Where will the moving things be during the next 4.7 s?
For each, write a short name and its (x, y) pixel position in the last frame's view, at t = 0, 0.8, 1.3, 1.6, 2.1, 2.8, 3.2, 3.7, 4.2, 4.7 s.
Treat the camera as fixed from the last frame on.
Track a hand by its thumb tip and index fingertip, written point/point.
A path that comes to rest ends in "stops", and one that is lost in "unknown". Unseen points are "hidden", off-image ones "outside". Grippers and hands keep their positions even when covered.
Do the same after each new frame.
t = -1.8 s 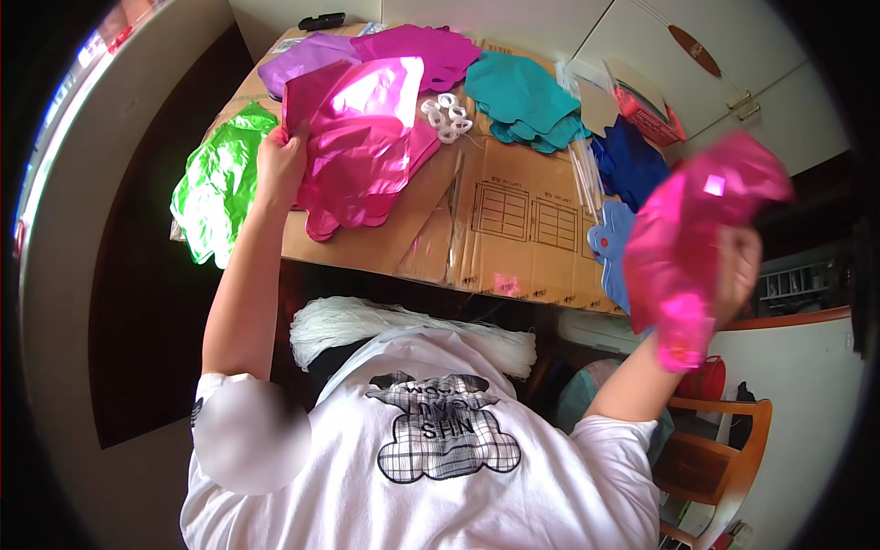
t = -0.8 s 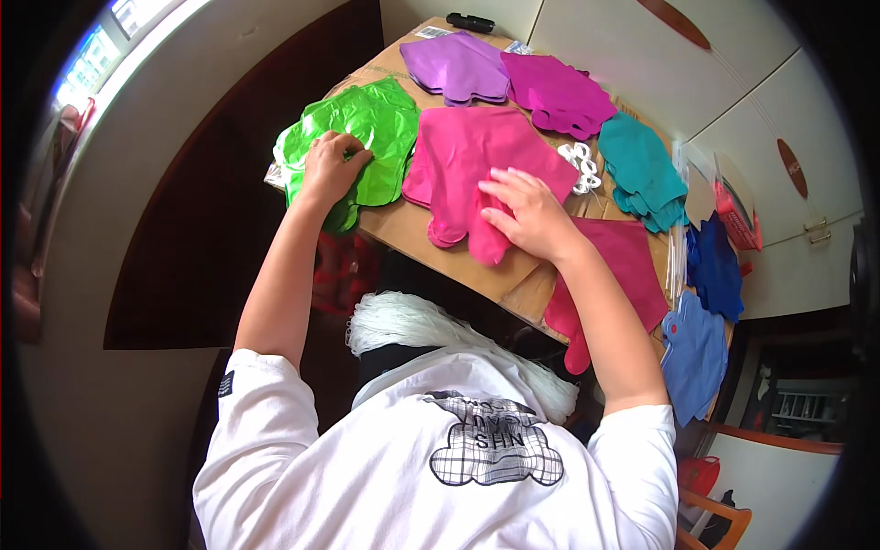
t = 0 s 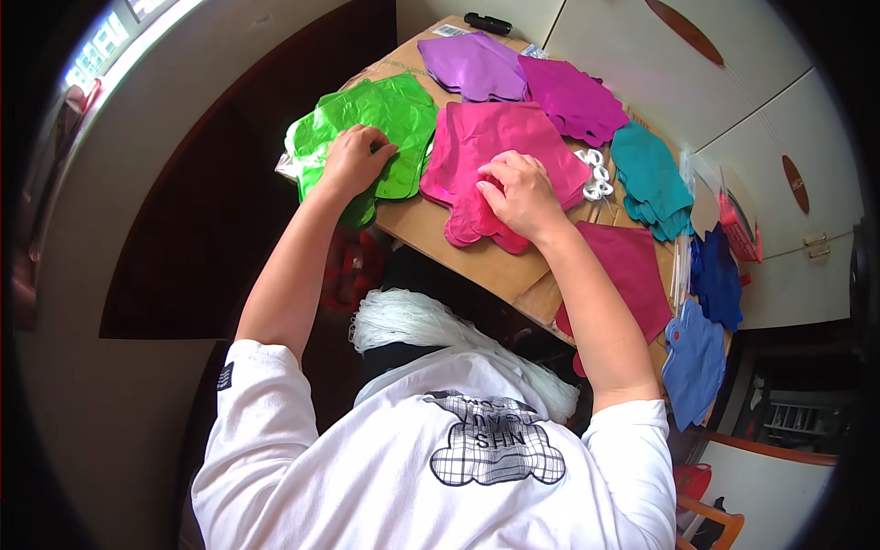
green foil balloon: (364, 137) (361, 136) (363, 135) (367, 130) (367, 121) (398, 118) (622, 62) (568, 245) (623, 275) (604, 292)
left hand: (394, 148)/(383, 144) (300, 162)/(300, 152) (303, 140)/(290, 130) (331, 138)/(315, 122) (353, 132)/(337, 120) (365, 162)/(373, 144) (394, 130)/(391, 111) (574, 229)/(587, 217) (596, 225)/(580, 229) (572, 245)/(577, 180)
right hand: (483, 182)/(486, 174) (338, 167)/(361, 141) (359, 146)/(364, 146) (351, 140)/(358, 136) (347, 123)/(351, 125) (440, 70)/(427, 73) (673, 93)/(658, 87) (658, 262)/(615, 249) (680, 314)/(675, 331) (644, 320)/(645, 340)

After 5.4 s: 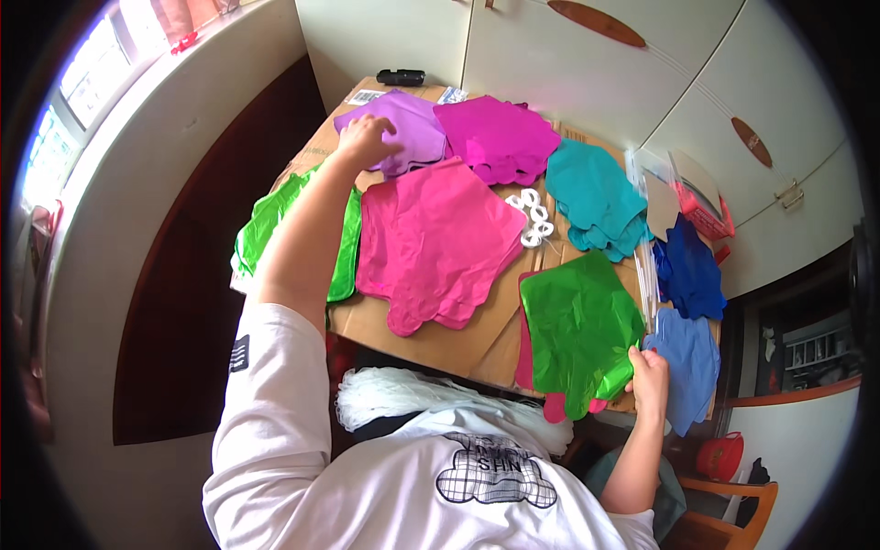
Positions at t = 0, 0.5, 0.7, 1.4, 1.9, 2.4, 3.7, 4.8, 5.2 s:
green foil balloon: (580, 327) (528, 371) stops
light purple foil balloon: (403, 131) (390, 131) (380, 127) (393, 127) (390, 130) (396, 132) (574, 295) (542, 244) (542, 244)
magenta foil balloon: (498, 137) (498, 137) (498, 137) (498, 137) (498, 137) (498, 137) (498, 137) (577, 264) (564, 311)
left hand: (398, 148)/(388, 132) (363, 133)/(361, 134) (347, 141)/(342, 141) (362, 155)/(365, 146) (361, 139)/(350, 144) (365, 141)/(349, 147) (471, 144)/(462, 139) (571, 293)/(580, 278) (594, 204)/(583, 195)
right hand: (632, 346)/(628, 363) (515, 197)/(528, 200) (374, 140)/(390, 131) (388, 129)/(388, 130) (385, 130)/(384, 133) (382, 136)/(387, 133) (536, 338)/(554, 337) (617, 254)/(610, 241) (612, 322)/(613, 313)

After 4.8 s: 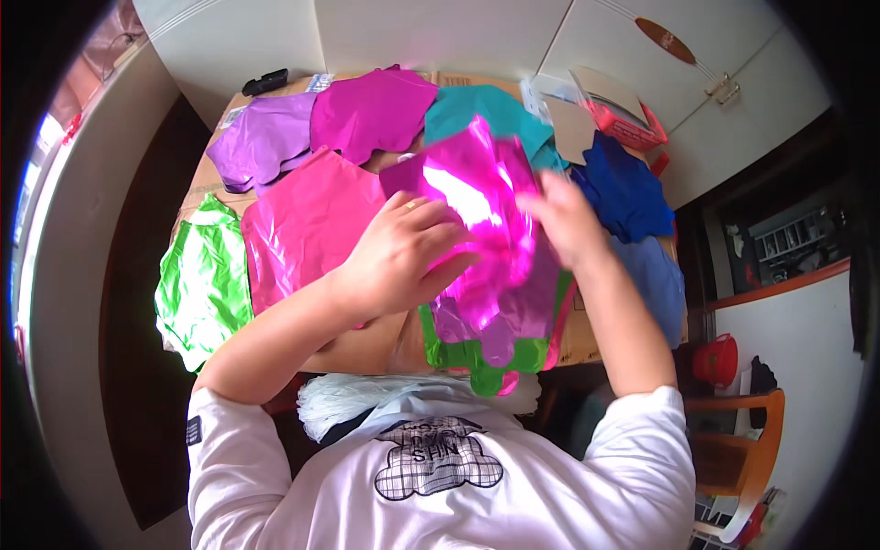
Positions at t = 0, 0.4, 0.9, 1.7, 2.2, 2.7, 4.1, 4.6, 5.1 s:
magenta foil balloon: (474, 220) (484, 270) (543, 226) stops
teal foil balloon: (495, 114) (495, 114) (499, 125) (421, 14) (489, 281) (509, 384) stops
dark blue foil balloon: (623, 188) (623, 188) (623, 188) (623, 188) (613, 184) (615, 184) (494, 265) stops
left hand: (462, 258)/(466, 239) (486, 148)/(472, 142) (500, 144)/(489, 141) outside (518, 330)/(510, 324) (569, 251)/(556, 242) (615, 323)/(615, 310) (625, 312)/(627, 298) (633, 295)/(628, 286)
right hand: (518, 196)/(507, 183) (540, 270)/(540, 260) (551, 292)/(564, 263) (521, 161)/(517, 159) (620, 175)/(619, 174) (617, 181)/(621, 186) (655, 287)/(656, 290) (660, 328)/(665, 323) (656, 340)/(658, 337)

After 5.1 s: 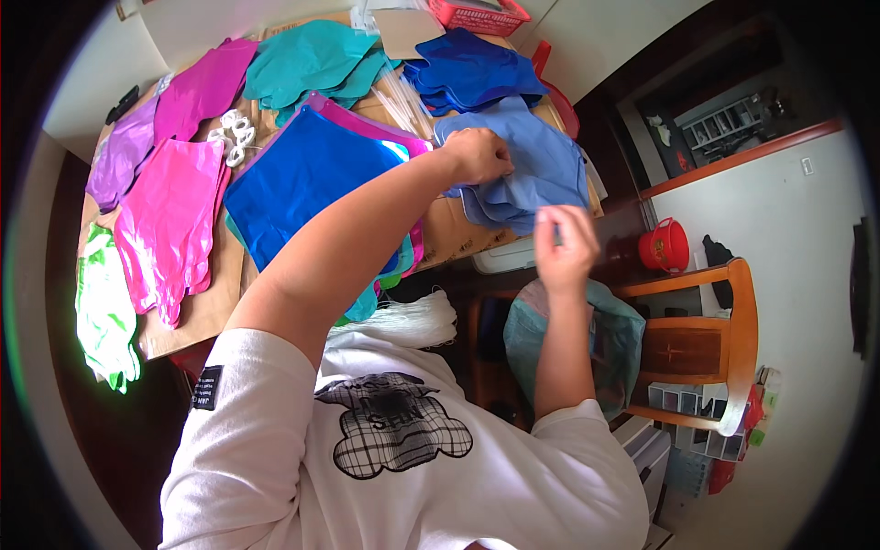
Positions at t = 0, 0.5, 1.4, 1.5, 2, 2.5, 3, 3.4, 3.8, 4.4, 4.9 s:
dark blue foil balloon: (309, 179) (309, 179) (309, 179) (309, 179) (309, 179) (233, 245) (236, 245) (236, 247) (243, 254) stops
light blue foil balloon: (523, 165) (522, 132) (301, 228) (318, 220) (304, 243) (305, 240) (310, 239) (301, 251) (301, 247) (307, 251) (307, 253)
left hand: (509, 172)/(503, 166) (504, 53)/(498, 62) (320, 326)/(319, 319) (323, 335)/(333, 332) (365, 286)/(391, 282) (336, 286)/(378, 292) (348, 277)/(385, 285) (317, 278)/(371, 283) (326, 289)/(371, 292) (322, 277)/(382, 287) (327, 287)/(382, 303)
right hand: (544, 211)/(546, 207) (495, 220)/(497, 202) (382, 172)/(378, 126) (375, 173)/(362, 124) (349, 161)/(345, 122) (411, 218)/(435, 211) (395, 337)/(398, 328) (369, 317)/(360, 308) (393, 282)/(387, 283) (382, 339)/(374, 313) (384, 310)/(385, 305)

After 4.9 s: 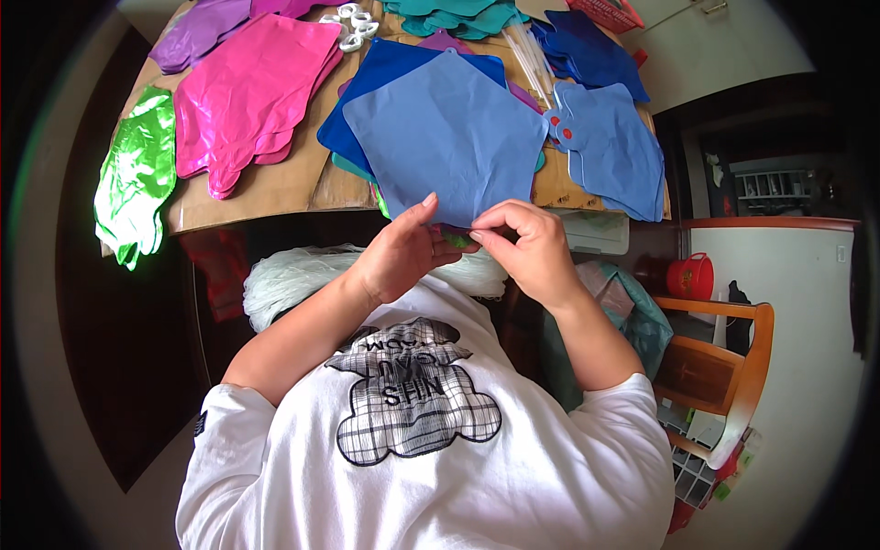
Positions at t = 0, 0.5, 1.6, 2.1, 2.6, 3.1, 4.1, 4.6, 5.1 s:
magenta foil balloon: hidden (451, 243) (453, 228) (452, 228) (449, 231) (448, 222) (553, 191) (568, 191) (556, 172)
teal foil balloon: hidden (448, 217) (454, 210) (456, 211) (448, 218) (413, 196) (344, 180) (349, 187) (335, 160)
dark blue foil balloon: (338, 132) (390, 150) (350, 129) (360, 133) (357, 135) (362, 140) (419, 79) (417, 90) (419, 87)
light blue foil balloon: (447, 137) (466, 116) (453, 115) (458, 115) (456, 118) (450, 114) (450, 174) (456, 188) (445, 186)
left hand: (427, 192)/(472, 227) (427, 195)/(468, 205) (433, 205)/(459, 219) (431, 208)/(455, 212) (422, 203)/(448, 212) (390, 181)/(455, 201) (423, 238)/(443, 261) (441, 262)/(457, 269) (430, 272)/(431, 289)
right hand: (478, 233)/(482, 227) (526, 174)/(523, 167) (497, 202)/(498, 192) (517, 210)/(515, 192) (521, 199)/(517, 196) (505, 187)/(510, 187) (536, 211)/(513, 224) (511, 206)/(506, 188) (528, 185)/(510, 170)

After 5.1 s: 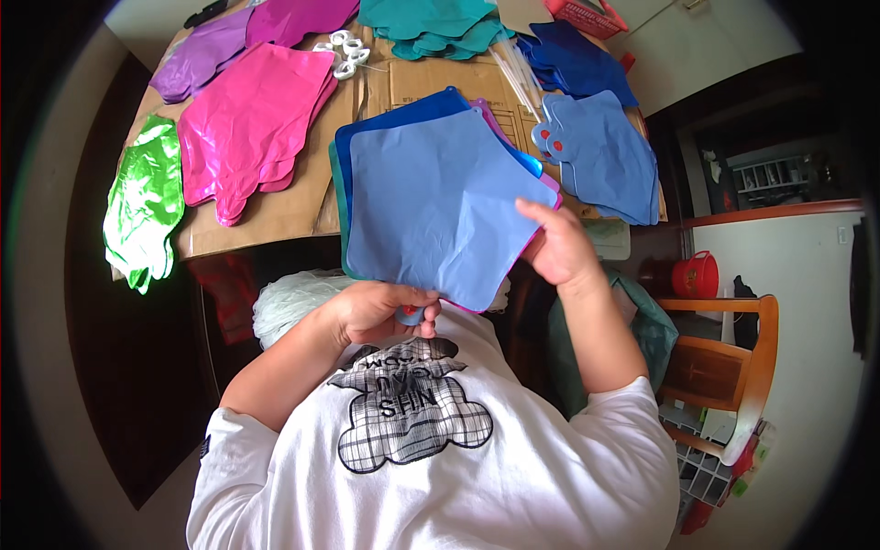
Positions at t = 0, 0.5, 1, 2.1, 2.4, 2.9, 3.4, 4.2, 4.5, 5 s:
teal foil balloon: (337, 186) (339, 198) (358, 200) hidden hidden hidden hidden hidden hidden hidden
dark blue foil balloon: (413, 111) (410, 114) (389, 124) hidden hidden hidden hidden hidden hidden hidden
light blue foil balloon: (443, 206) (447, 205) (445, 199) (445, 195) (438, 186) (447, 177) (442, 168) (441, 176) (447, 178) (447, 185)
left hand: (433, 290)/(434, 305) (442, 293)/(453, 302) (455, 277)/(471, 289) (444, 267)/(453, 283) (447, 261)/(458, 274) (483, 251)/(482, 271) (452, 249)/(466, 260) (456, 249)/(465, 258) (455, 257)/(464, 261) (465, 258)/(476, 265)
right hand: (523, 200)/(505, 186) (450, 89)/(461, 113) (444, 83)/(455, 91) (458, 102)/(442, 95) (449, 94)/(435, 91) (442, 93)/(436, 88) (460, 85)/(449, 76) (448, 84)/(433, 79) (451, 75)/(442, 74) (455, 80)/(456, 80)

